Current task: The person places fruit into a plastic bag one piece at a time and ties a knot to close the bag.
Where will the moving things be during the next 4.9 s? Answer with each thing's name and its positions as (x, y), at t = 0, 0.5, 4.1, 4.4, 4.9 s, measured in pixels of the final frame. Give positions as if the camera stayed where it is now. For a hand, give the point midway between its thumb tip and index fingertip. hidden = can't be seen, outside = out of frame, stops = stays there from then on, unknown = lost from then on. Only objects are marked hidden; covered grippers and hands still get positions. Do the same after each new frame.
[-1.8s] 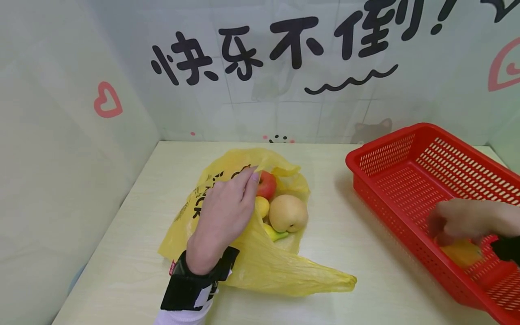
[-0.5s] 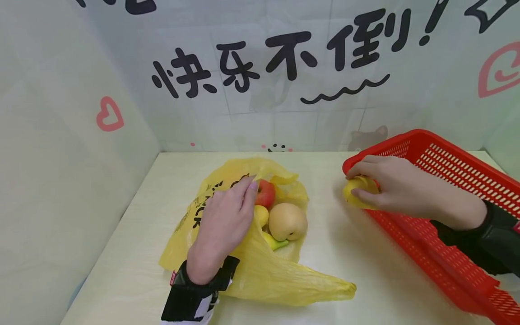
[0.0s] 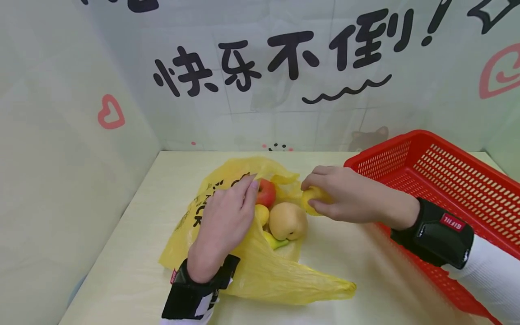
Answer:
yellow fruit: (315, 200) (287, 204) hidden hidden hidden
right hand: (302, 199) (276, 199) (238, 197) (240, 198) (258, 195)

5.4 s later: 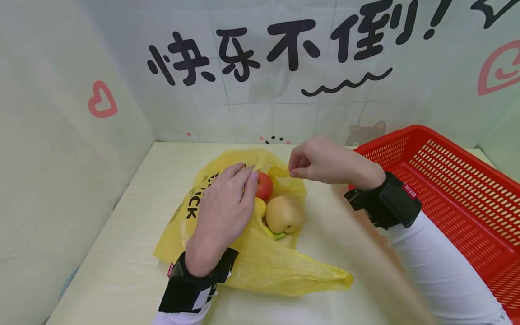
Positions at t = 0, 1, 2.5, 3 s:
yellow plastic bag: (241, 231) (242, 231) (241, 225) (238, 216)
right hand: (287, 177) (282, 193) (305, 138) (305, 138)

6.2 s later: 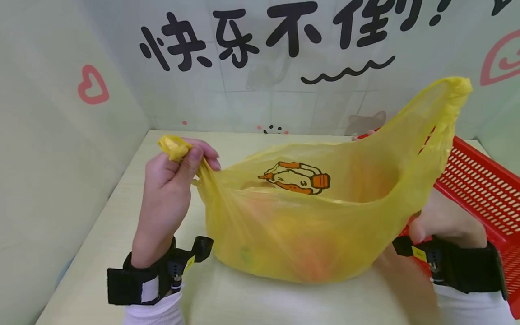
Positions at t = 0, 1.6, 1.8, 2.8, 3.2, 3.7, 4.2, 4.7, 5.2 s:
yellow plastic bag: (302, 217) (283, 211) (288, 211) (293, 227) (291, 229) (292, 230) (288, 233) stops
right hand: (376, 202) (358, 156) (364, 152) (341, 154) (312, 152) (284, 153) (272, 170) (272, 175) (278, 168)

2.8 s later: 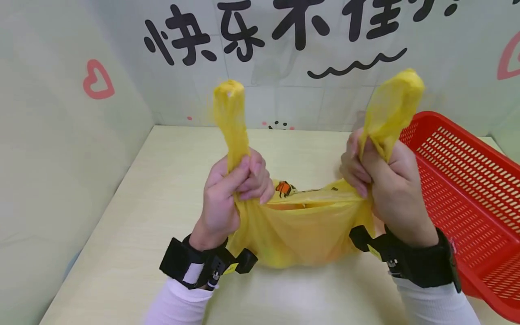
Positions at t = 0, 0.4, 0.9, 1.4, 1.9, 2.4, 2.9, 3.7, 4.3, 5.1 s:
yellow plastic bag: (299, 226) (296, 228) (298, 229) (294, 232) (290, 234) (292, 232) (294, 232) (294, 227) (293, 224) (289, 223)
left hand: (247, 167) (262, 175) (288, 186) (285, 179) (280, 183) (296, 173) (293, 169) (287, 166) (280, 162) (274, 163)
right hand: (350, 151) (319, 148) (290, 150) (277, 167) (278, 172) (284, 165) (287, 152) (286, 168) (290, 164) (285, 160)

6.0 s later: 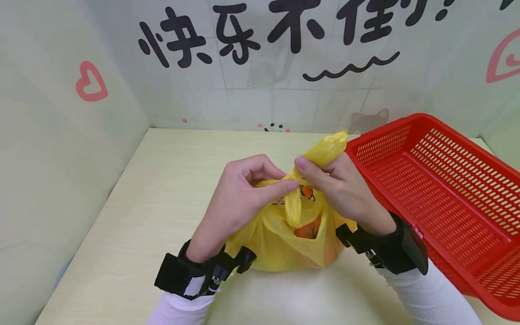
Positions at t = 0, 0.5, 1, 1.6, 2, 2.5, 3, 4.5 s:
left hand: (288, 184) (285, 186) (285, 189) (282, 201) (280, 200) (274, 174) (269, 161) (257, 157)
right hand: (297, 173) (286, 181) (290, 200) (294, 203) (296, 207) (290, 193) (279, 169) (286, 172)

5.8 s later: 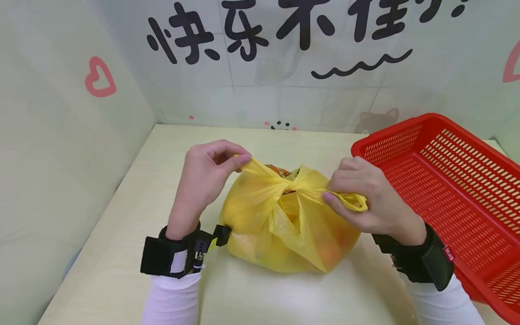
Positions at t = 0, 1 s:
left hand: (248, 158) (233, 154)
right hand: (321, 202) (333, 206)

